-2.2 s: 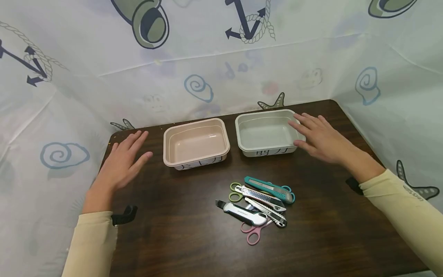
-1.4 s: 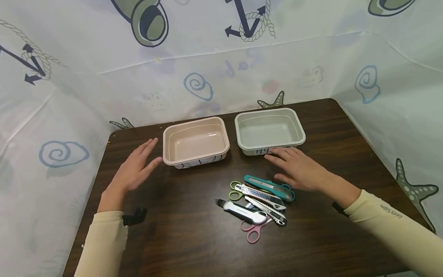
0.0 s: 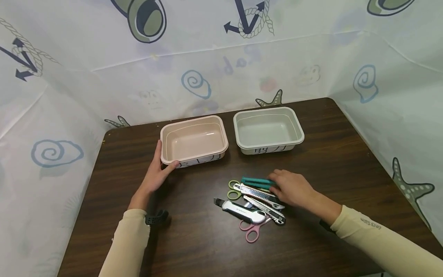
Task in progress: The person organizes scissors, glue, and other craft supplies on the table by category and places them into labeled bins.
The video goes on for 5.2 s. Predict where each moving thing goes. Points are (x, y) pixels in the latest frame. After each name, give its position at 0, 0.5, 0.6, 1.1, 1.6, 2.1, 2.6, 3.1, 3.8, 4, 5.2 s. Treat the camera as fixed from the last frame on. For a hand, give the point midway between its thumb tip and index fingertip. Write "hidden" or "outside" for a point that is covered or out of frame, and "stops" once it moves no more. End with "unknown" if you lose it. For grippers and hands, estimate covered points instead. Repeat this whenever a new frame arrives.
teal utility knife: (264, 184) (259, 174) (252, 170) (221, 149) (209, 148) (206, 150) (197, 153) stops
right hand: (262, 185) (258, 175) (251, 171) (221, 148) (208, 147) (202, 149) (194, 156) (202, 160) (230, 198) (236, 209) (241, 219)

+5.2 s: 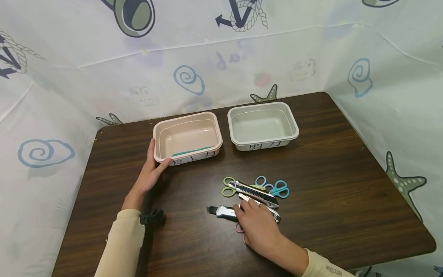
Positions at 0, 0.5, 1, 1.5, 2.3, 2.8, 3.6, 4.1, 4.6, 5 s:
teal utility knife: (192, 151) (192, 151) (192, 151) (192, 151) (192, 151) (192, 151) (184, 139) (188, 142) stops
white and black utility knife: (233, 214) (230, 208) (221, 176) (208, 150) (195, 151) (195, 152) hidden hidden hidden hidden
left hand: (156, 149) (156, 149) (156, 149) (156, 149) (157, 151) (156, 151) (154, 138) stops
right hand: (236, 217) (233, 210) (222, 177) (211, 152) (191, 148) (191, 150) (189, 142) (200, 150) (232, 173) (242, 185)

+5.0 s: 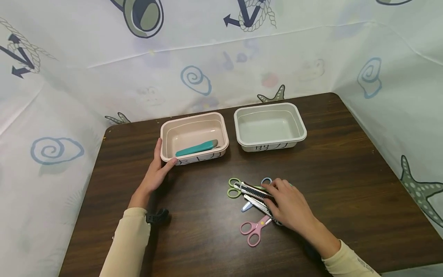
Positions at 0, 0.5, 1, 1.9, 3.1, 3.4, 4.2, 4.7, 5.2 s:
silver, black and orange utility knife: (258, 192) (259, 193) (258, 195) (259, 197) (240, 173) (231, 164) (217, 146) (210, 144) (203, 148)
right hand: (257, 192) (259, 194) (259, 195) (262, 195) (242, 171) (234, 160) (219, 142) (211, 140) (201, 144)

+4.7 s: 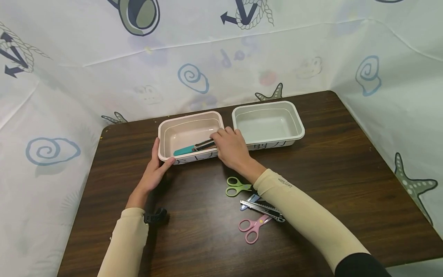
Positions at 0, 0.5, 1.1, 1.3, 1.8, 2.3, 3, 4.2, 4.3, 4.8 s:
silver, black and orange utility knife: (208, 143) (201, 147) (198, 149) stops
slim silver utility knife: (262, 211) (262, 211) (262, 211) (262, 211) (262, 211) (262, 211) (261, 209) (261, 203) (260, 201) (249, 183)
right hand: (209, 139) (199, 143) (194, 145) (199, 145) (227, 166) (251, 195) (256, 210) (259, 206) (258, 203) (247, 187)

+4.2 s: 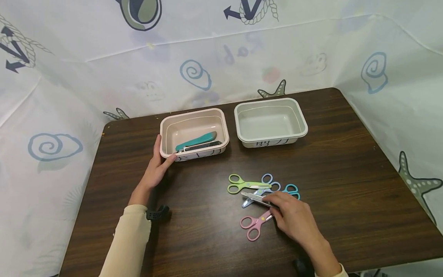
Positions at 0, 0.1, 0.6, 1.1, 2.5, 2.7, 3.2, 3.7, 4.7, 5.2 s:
slim silver utility knife: (263, 201) (262, 198) (251, 181) (237, 158) (205, 148) (205, 148) (209, 147) (207, 147) hidden hidden
right hand: (261, 204) (260, 201) (249, 185) (237, 162) (204, 146) (204, 146) (219, 142) (245, 193) (255, 218) (255, 219)

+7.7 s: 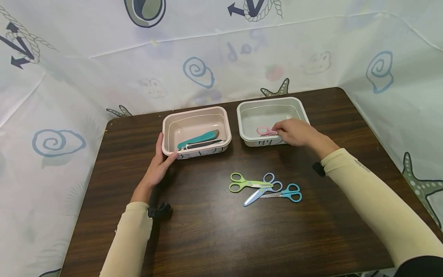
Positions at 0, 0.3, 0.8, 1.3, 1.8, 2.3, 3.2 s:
right hand: (269, 130) (267, 130) (266, 130) (269, 129) (264, 133) (243, 181) (245, 185)

